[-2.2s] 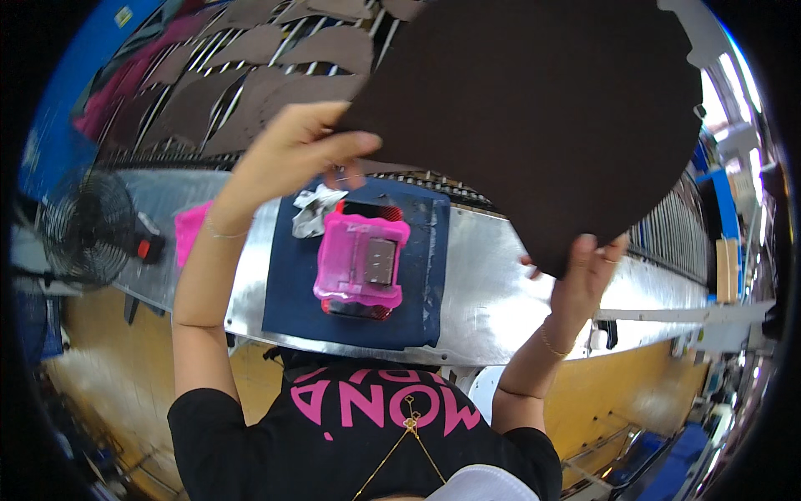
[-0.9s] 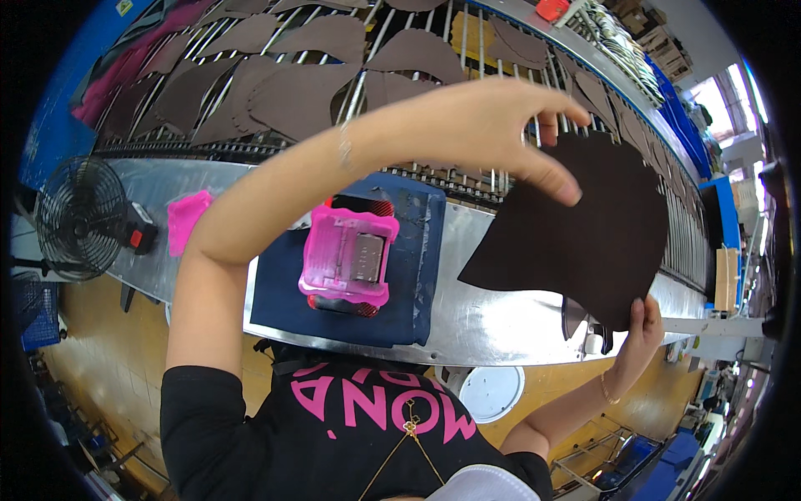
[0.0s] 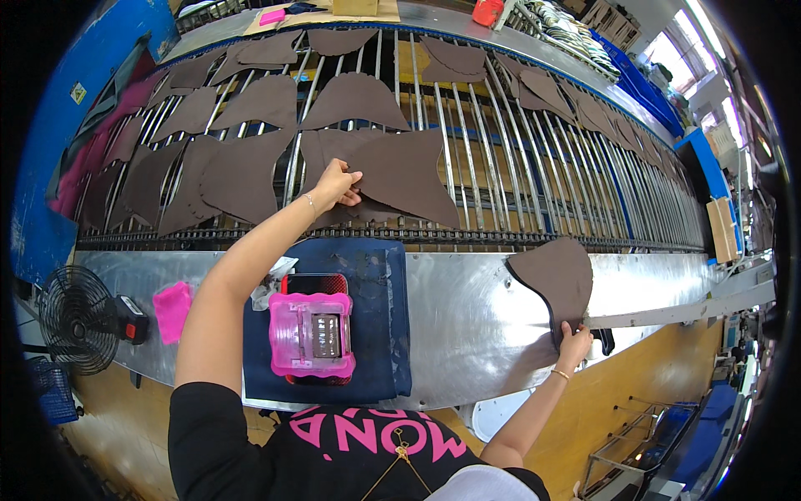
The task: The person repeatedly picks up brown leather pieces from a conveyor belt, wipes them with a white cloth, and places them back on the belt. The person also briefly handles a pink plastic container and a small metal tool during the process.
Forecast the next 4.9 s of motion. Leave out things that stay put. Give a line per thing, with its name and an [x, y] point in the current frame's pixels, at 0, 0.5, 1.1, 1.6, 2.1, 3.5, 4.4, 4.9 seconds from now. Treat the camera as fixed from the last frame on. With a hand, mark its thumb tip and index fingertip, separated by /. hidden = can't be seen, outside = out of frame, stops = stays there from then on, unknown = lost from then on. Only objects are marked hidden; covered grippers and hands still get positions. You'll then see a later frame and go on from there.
brown leather piece: [400, 173] [383, 176] [383, 176] [383, 176] [383, 176] hidden hidden hidden
brown leather piece: [558, 278] [570, 266] [275, 177] [407, 288] [502, 190] [360, 175] stops
brown leather piece: hidden [545, 296] [545, 296] [545, 296] [545, 296] [559, 277] [562, 283] [382, 188]
left hand: [359, 172]/[346, 165] [321, 191]/[311, 159] [129, 294]/[129, 283] [260, 308]/[261, 304] [376, 283]/[374, 236] [230, 269]/[229, 248] [245, 273]/[247, 251] [228, 252]/[228, 222]
right hand: [564, 325]/[580, 328] [611, 293]/[611, 287] [323, 316]/[318, 307] [442, 332]/[443, 323] [582, 240]/[580, 226] [560, 323]/[581, 322] [578, 318]/[583, 313] [483, 291]/[490, 280]

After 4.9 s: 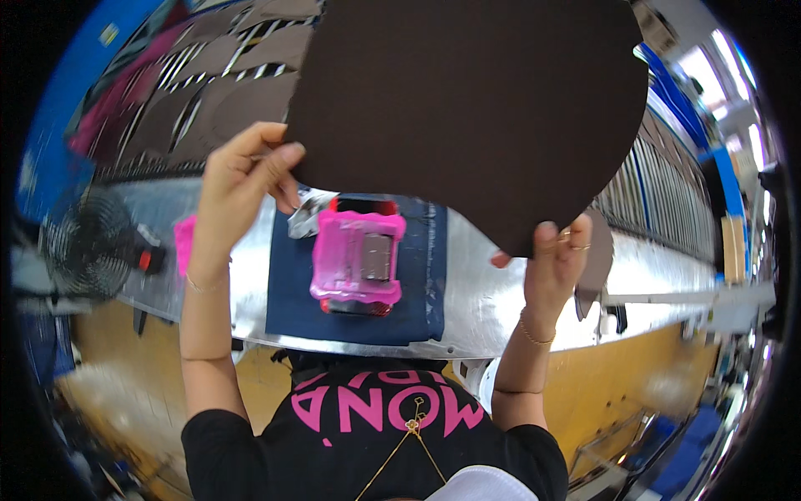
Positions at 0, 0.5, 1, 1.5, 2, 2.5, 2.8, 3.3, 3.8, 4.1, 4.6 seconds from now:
brown leather piece: [469, 106] [320, 159] [517, 257] [537, 142] [509, 148] stops
brown leather piece: [597, 257] [597, 257] [597, 257] [597, 257] [597, 257] [587, 244] [593, 244] [498, 82] [286, 149] [374, 234] [573, 191]
left hand: [292, 155]/[293, 127] [179, 219]/[178, 206] [393, 245]/[394, 234] [378, 192]/[381, 166] [320, 191]/[323, 167] [335, 197]/[341, 172] [324, 197]/[331, 173] [333, 139]/[336, 132] [165, 228]/[169, 223] [267, 240]/[266, 236] [445, 227]/[437, 220]
right hand: [541, 223]/[545, 216] [402, 249]/[397, 239] [553, 294]/[555, 279] [577, 184]/[577, 177] [582, 204]/[592, 203] [577, 287]/[595, 295] [596, 284]/[604, 291] [559, 190]/[573, 185] [373, 239]/[366, 224] [454, 271]/[444, 254] [599, 260]/[598, 252]

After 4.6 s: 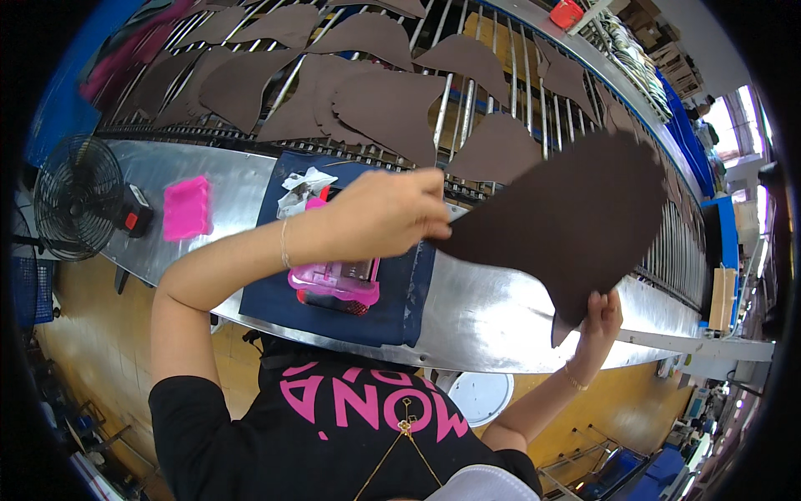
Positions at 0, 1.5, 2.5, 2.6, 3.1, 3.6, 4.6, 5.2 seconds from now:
brown leather piece: [576, 219] [472, 139] stops
brown leather piece: [561, 328] [561, 328] [601, 263] [645, 224] [391, 92] [357, 227] [505, 144] [467, 122]
left hand: [437, 234]/[430, 225] [368, 82]/[388, 32] [361, 128]/[385, 71] [395, 141]/[418, 78] [174, 107]/[186, 97] [242, 213]/[244, 208] [605, 105]/[630, 104] [381, 77]/[424, 38]
right hand: [589, 293]/[589, 284] [558, 184]/[569, 182] [606, 305]/[612, 311] [645, 291]/[648, 296] [390, 220]/[402, 207] [446, 266]/[436, 251] [528, 170]/[526, 171] [524, 173]/[537, 179]

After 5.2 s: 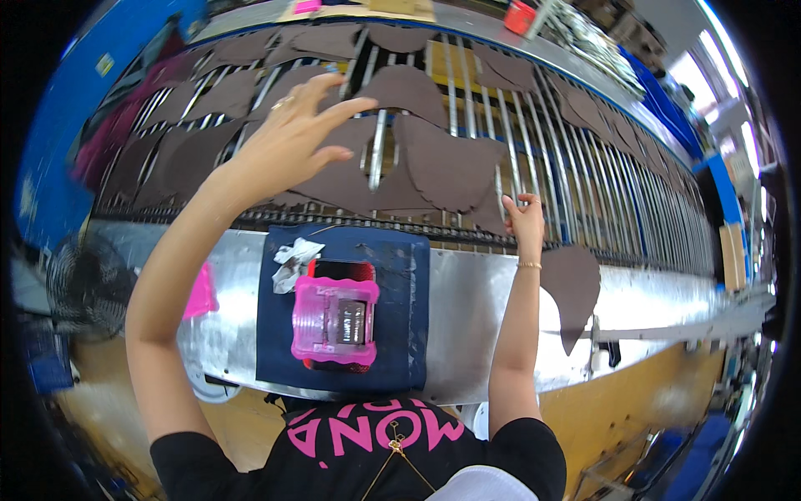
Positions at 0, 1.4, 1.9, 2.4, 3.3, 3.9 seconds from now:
brown leather piece: [572, 286] [267, 209] [398, 285] [581, 257] [446, 170] [419, 189]
left hand: [337, 149]/[367, 102] [152, 266]/[157, 245] [271, 289]/[276, 278] [449, 304]/[456, 262] [408, 155]/[405, 158] [247, 243]/[254, 238]
right hand: [504, 198]/[519, 199] [354, 304]/[359, 294] [452, 323]/[450, 320] [628, 337]/[630, 329] [547, 324]/[551, 316] [485, 282]/[472, 263]

